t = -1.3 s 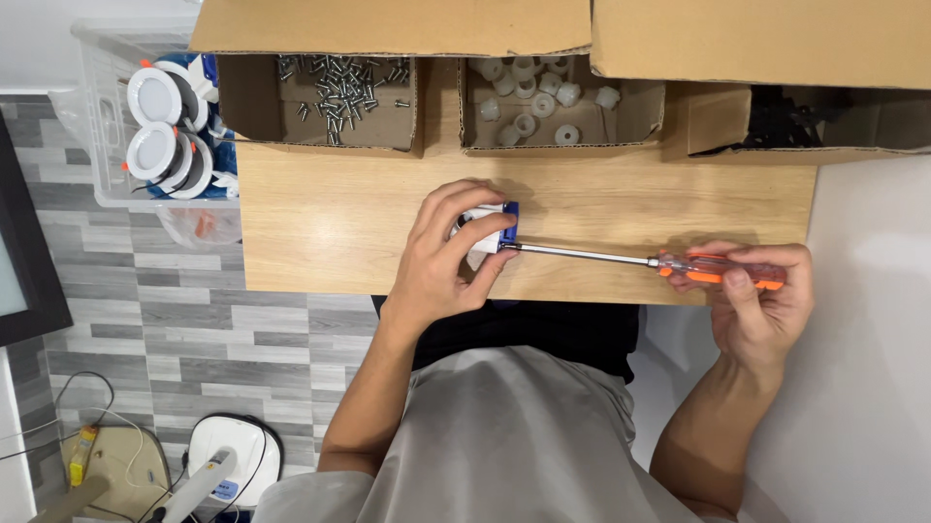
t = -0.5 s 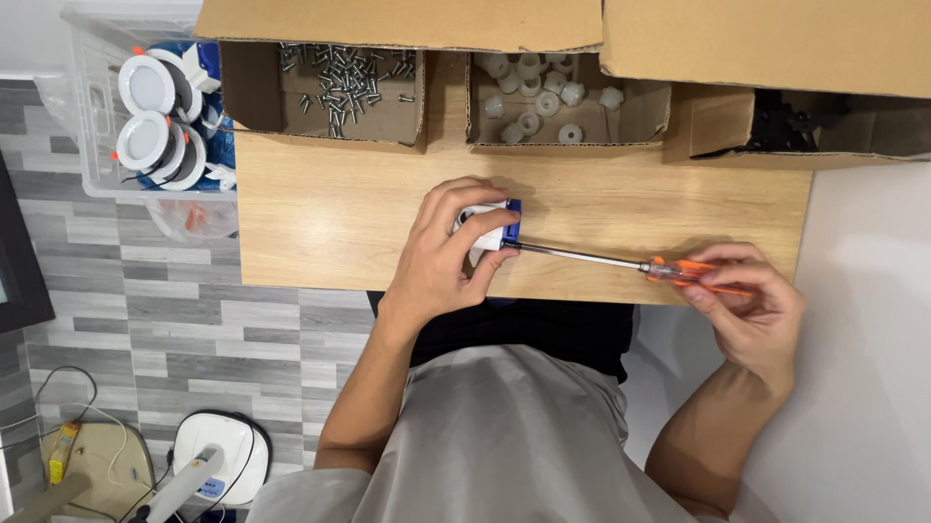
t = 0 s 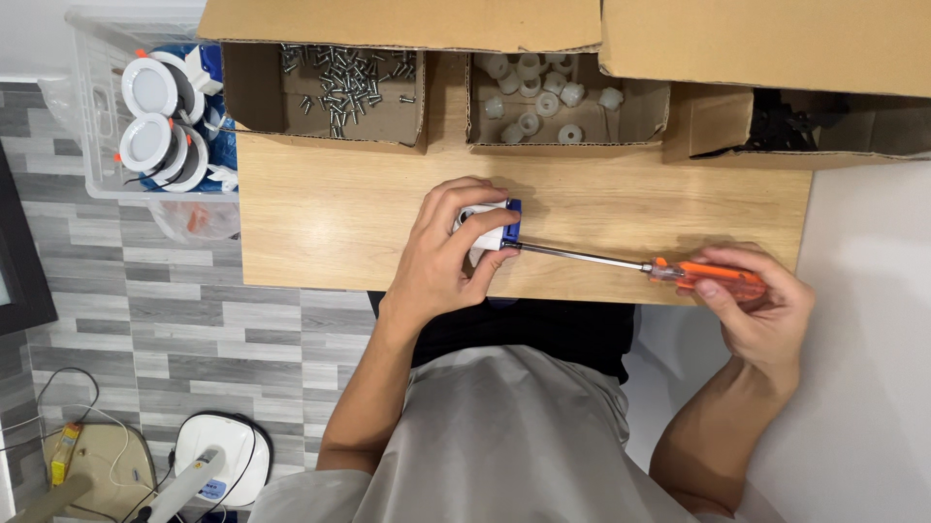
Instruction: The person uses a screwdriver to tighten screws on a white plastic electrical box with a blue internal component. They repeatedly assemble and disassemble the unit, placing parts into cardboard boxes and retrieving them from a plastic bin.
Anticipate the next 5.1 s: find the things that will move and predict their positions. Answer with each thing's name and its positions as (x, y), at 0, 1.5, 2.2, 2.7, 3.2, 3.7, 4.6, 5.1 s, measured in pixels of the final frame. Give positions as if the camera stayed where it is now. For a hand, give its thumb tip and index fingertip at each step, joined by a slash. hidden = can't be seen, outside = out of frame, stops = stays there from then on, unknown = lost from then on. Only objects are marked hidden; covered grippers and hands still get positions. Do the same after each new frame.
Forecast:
left hand: (517, 244)/(513, 217) (519, 244)/(512, 198) stops
right hand: (699, 282)/(708, 255) (692, 288)/(717, 264) (685, 284)/(706, 244) (698, 292)/(721, 266) (703, 284)/(710, 268) (717, 265)/(698, 271) (698, 295)/(723, 276) (720, 284)/(719, 274)

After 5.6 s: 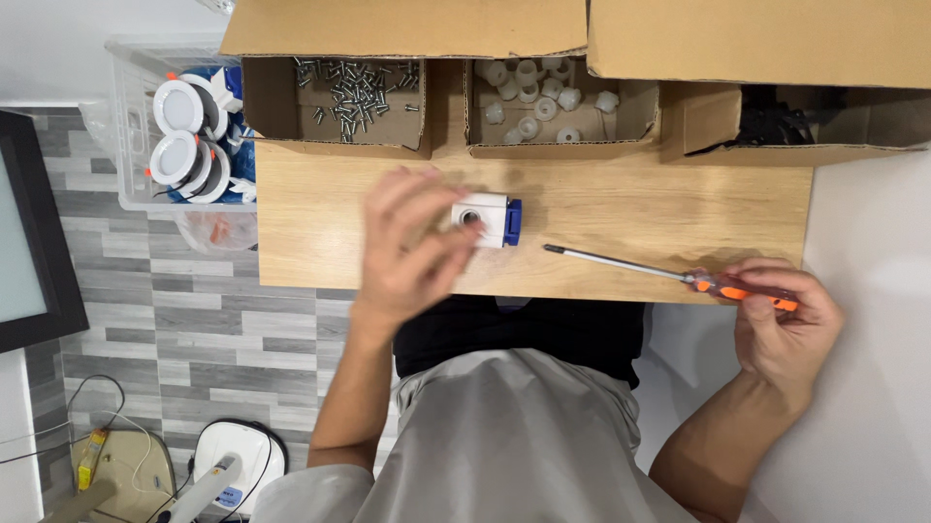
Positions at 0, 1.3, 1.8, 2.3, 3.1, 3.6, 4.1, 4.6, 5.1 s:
orange-handled screwdriver: (678, 276) (684, 265) (663, 263) (657, 267) (651, 272) (652, 275) (650, 274) (653, 271) (657, 267)
left hand: (485, 233)/(471, 227) (500, 247)/(502, 229) (511, 246)/(507, 225) (523, 259)/(513, 226) (523, 256)/(518, 225) stops
right hand: (752, 298)/(750, 281) (770, 286)/(770, 272) (741, 281)/(742, 268) (731, 278)/(724, 264) (693, 301)/(707, 281) (712, 282)/(713, 269) (717, 261)/(701, 268) (706, 302)/(721, 271) (704, 290)/(733, 269)

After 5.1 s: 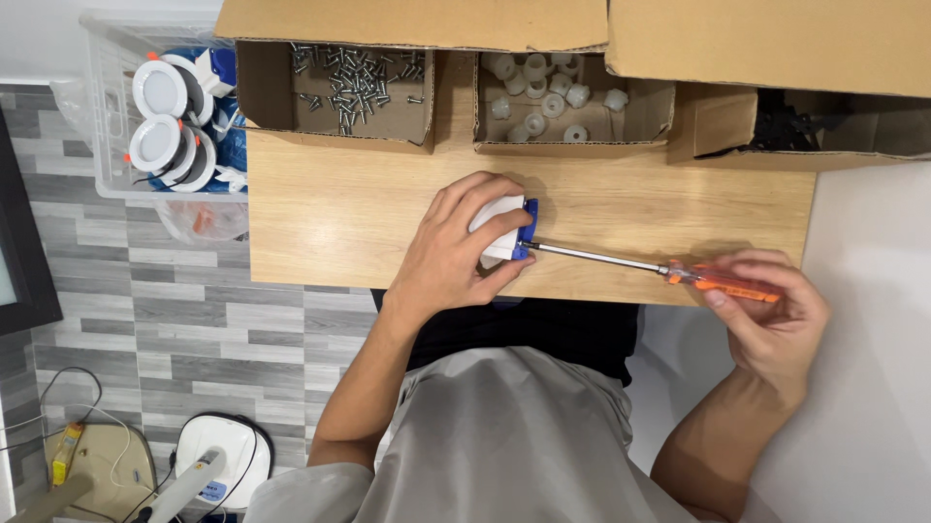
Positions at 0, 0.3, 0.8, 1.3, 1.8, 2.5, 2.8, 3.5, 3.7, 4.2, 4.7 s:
orange-handled screwdriver: (660, 269) (657, 271) (662, 270) (662, 272) (660, 277) (657, 276) (659, 271) (670, 274) (677, 274) (692, 268) (692, 267)
left hand: (533, 255)/(526, 221) (534, 254)/(527, 220) (533, 254)/(527, 220) (537, 257)/(526, 221) (519, 248)/(528, 220) (518, 245)/(525, 220) (517, 241)/(526, 217) (541, 245)/(535, 238) (534, 243)/(528, 238) (407, 140)/(394, 135) (530, 262)/(524, 202)
right hand: (707, 293)/(737, 273) (723, 255)/(706, 260) (716, 287)/(730, 266) (720, 285)/(729, 272) (720, 281)/(724, 269) (712, 284)/(719, 275) (726, 298)/(719, 261) (729, 297)/(742, 289) (740, 298)/(754, 290) (762, 298)/(775, 290) (775, 297)/(775, 282)

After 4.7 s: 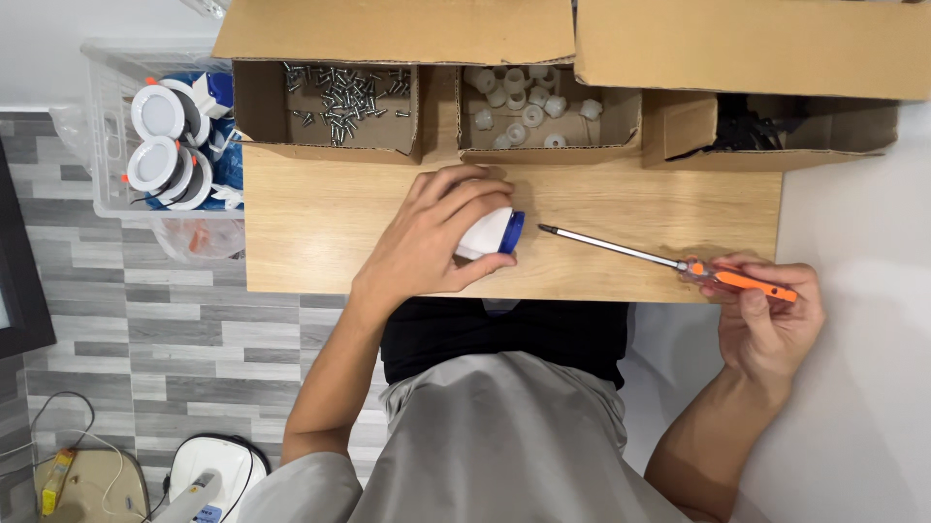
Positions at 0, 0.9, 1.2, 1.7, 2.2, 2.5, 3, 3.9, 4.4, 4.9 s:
orange-handled screwdriver: (673, 264) (652, 276) stops
left hand: (516, 261)/(509, 204) (519, 255)/(508, 238) (518, 256)/(511, 237) (514, 254)/(521, 237) stops
right hand: (753, 290)/(753, 276) (727, 293)/(729, 279) (729, 292)/(728, 278) (701, 283)/(692, 272) (688, 313)/(700, 268) (705, 282)/(705, 265) (701, 272)/(684, 270) (688, 299)/(712, 273) (692, 299)/(714, 277) (699, 292)/(712, 274)

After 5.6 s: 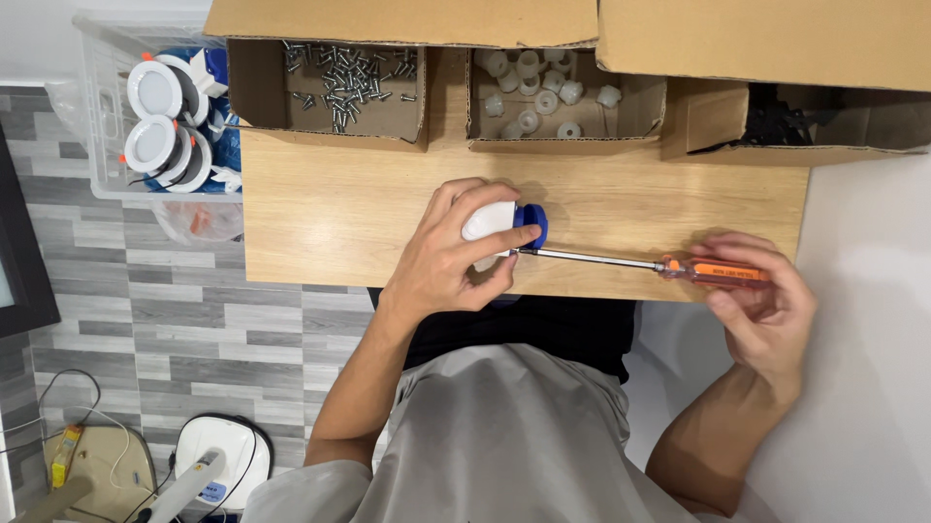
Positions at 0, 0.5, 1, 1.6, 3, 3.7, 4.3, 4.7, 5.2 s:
orange-handled screwdriver: (655, 266) (656, 267) (674, 279) (693, 268) (660, 272) stops
left hand: (512, 248)/(537, 231) (510, 242)/(535, 228) (530, 245)/(529, 249) (382, 140)/(362, 154) (525, 250)/(527, 231) (520, 246)/(535, 232) stops
right hand: (714, 292)/(722, 252) (716, 294)/(725, 258) (741, 309)/(748, 285) (762, 311)/(768, 283) (736, 294)/(738, 279) (707, 293)/(715, 275) (722, 284)/(724, 263) (725, 263)/(702, 259) (718, 293)/(715, 261)

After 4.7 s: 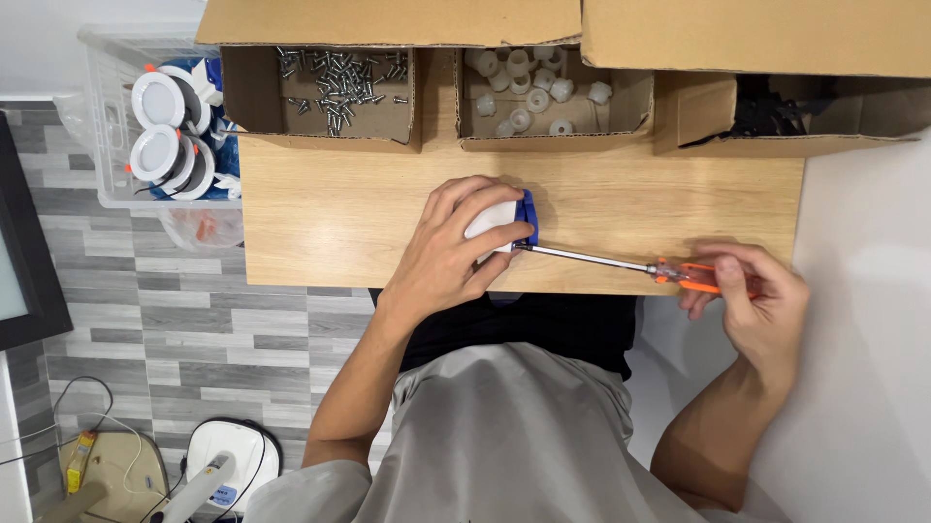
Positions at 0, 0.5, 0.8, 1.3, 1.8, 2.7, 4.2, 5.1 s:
orange-handled screwdriver: (649, 269) (654, 267) (657, 268) (655, 270) (652, 271) (654, 265) (688, 255) (643, 222)
left hand: (515, 243)/(528, 231) (515, 245)/(528, 231) (515, 245)/(528, 231) (513, 244)/(528, 229) (511, 245)/(528, 230) (519, 246)/(526, 232) (481, 227)/(478, 227) (543, 258)/(558, 203)
right hand: (721, 257)/(699, 254) (714, 287)/(711, 255) (712, 278)/(717, 266) (716, 275)/(719, 263) (715, 266)/(707, 260) (709, 289)/(718, 257) (758, 280)/(770, 277) (680, 253)/(701, 235)

